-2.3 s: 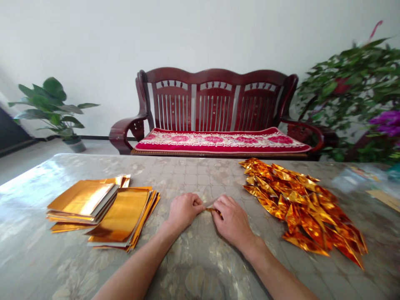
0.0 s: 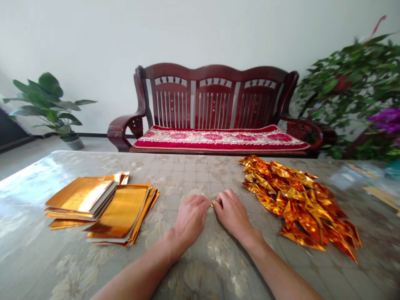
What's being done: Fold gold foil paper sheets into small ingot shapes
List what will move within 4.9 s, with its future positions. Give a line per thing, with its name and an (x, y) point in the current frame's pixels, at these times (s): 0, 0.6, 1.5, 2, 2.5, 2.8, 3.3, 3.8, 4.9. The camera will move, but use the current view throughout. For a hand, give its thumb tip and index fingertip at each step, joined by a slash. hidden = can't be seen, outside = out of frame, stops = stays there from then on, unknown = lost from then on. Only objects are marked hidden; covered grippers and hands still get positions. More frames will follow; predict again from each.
folded gold foil paper sheet: (212, 204) (214, 200) (218, 201) stops
left hand: (204, 207)/(212, 206) (212, 216)/(215, 211) (212, 216)/(214, 214) (213, 219)/(218, 217) (216, 221)/(223, 215) (217, 224)/(223, 221) (216, 216)/(223, 215) (220, 218)/(225, 214) (221, 221)/(223, 217)
right hand: (219, 200)/(219, 205) (221, 200)/(222, 200) (225, 202)/(225, 204) (231, 199)/(232, 197) (228, 197)/(229, 195) (227, 197)/(227, 194) (223, 195)/(225, 193) (225, 196)/(225, 196) (224, 197)/(222, 196)

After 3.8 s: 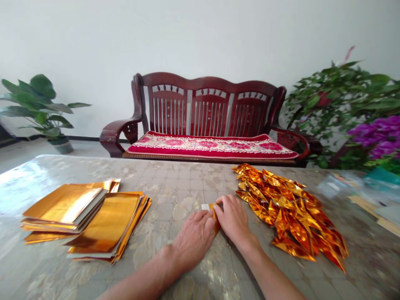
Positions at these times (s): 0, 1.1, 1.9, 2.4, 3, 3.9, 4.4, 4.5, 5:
folded gold foil paper sheet: (213, 212) (212, 211) (213, 215) (214, 217) (212, 220) stops
left hand: (213, 228)/(218, 224) (214, 231)/(216, 227) (216, 236)/(219, 230) (212, 236)/(216, 229) stops
right hand: (218, 205)/(219, 205) (218, 206)/(215, 205) (218, 208)/(215, 204) (215, 209)/(215, 209) (215, 209)/(212, 211) (213, 211)/(209, 212) (216, 213)/(209, 212) (217, 214)/(209, 213) (216, 217)/(209, 217)

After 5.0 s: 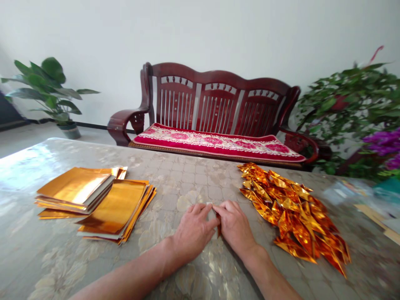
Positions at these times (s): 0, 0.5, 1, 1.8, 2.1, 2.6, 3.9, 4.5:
left hand: (212, 228)/(218, 222) (213, 228)/(220, 221) (213, 227)/(220, 219) (215, 230)/(219, 225) (214, 230)/(219, 227) (214, 231)/(218, 228) (202, 220)/(213, 223) (208, 228)/(211, 218)
right hand: (219, 212)/(212, 211) (222, 212)/(213, 207) (221, 213)/(214, 212) (227, 211)/(217, 201) (224, 209)/(214, 209) (220, 210)/(214, 211) (220, 218)/(213, 217) (219, 218)/(210, 217)

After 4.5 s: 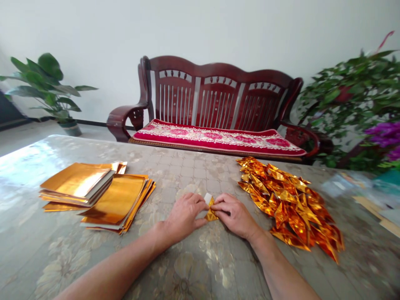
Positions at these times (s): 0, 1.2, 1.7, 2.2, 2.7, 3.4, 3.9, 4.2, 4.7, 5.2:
left hand: (206, 219)/(209, 210) (207, 216)/(204, 221) (205, 212)/(203, 218) (205, 214)/(203, 210) (202, 215)/(202, 211) (204, 216)/(201, 214) (203, 232)/(201, 228) (201, 238)/(205, 219) (196, 238)/(201, 223) (193, 235)/(201, 219)

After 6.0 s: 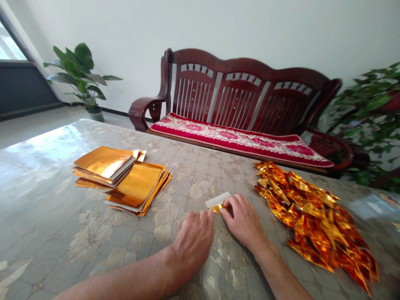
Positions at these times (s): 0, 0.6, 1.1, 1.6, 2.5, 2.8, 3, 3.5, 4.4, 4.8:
folded gold foil paper sheet: (218, 203) (218, 203) (218, 203) (219, 205) (222, 208) (222, 209) (222, 211) (222, 213) (221, 206) (224, 212)
left hand: (209, 229)/(212, 214) (208, 228)/(212, 214) (209, 225)/(209, 222) (210, 219)/(212, 210) (215, 207)/(213, 198) (215, 206)/(215, 196) (216, 206)/(214, 203) (217, 212)/(212, 213) (222, 206)/(219, 207) (225, 211)/(225, 215)
right hand: (224, 206)/(227, 209) (223, 206)/(226, 208) (220, 205)/(225, 206) (229, 200)/(227, 205) (229, 210)/(228, 202) (229, 210)/(230, 205) (229, 209)/(229, 209) (228, 209)/(230, 217) (226, 208)/(226, 211) (225, 208)/(222, 211)

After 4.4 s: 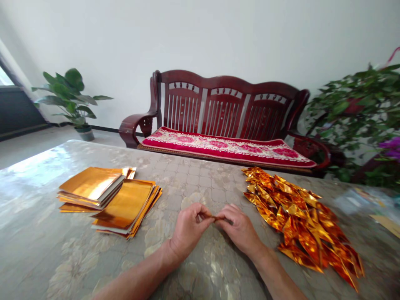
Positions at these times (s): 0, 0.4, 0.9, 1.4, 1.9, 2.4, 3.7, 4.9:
folded gold foil paper sheet: (211, 217) (214, 223) (214, 224) (211, 216) (210, 209) (209, 204) (211, 221) (207, 221)
left hand: (212, 217)/(209, 219) (214, 222)/(214, 226) (212, 221)/(214, 225) (208, 214)/(210, 218) (202, 199)/(197, 201) (207, 201)/(196, 199) (216, 208)/(216, 219) (212, 207)/(208, 212)
right hand: (216, 218)/(216, 222) (215, 218)/(212, 223) (217, 219)/(212, 219) (217, 216)/(215, 216) (220, 213)/(219, 206) (217, 218)/(209, 211) (215, 204)/(211, 207) (217, 208)/(212, 208)

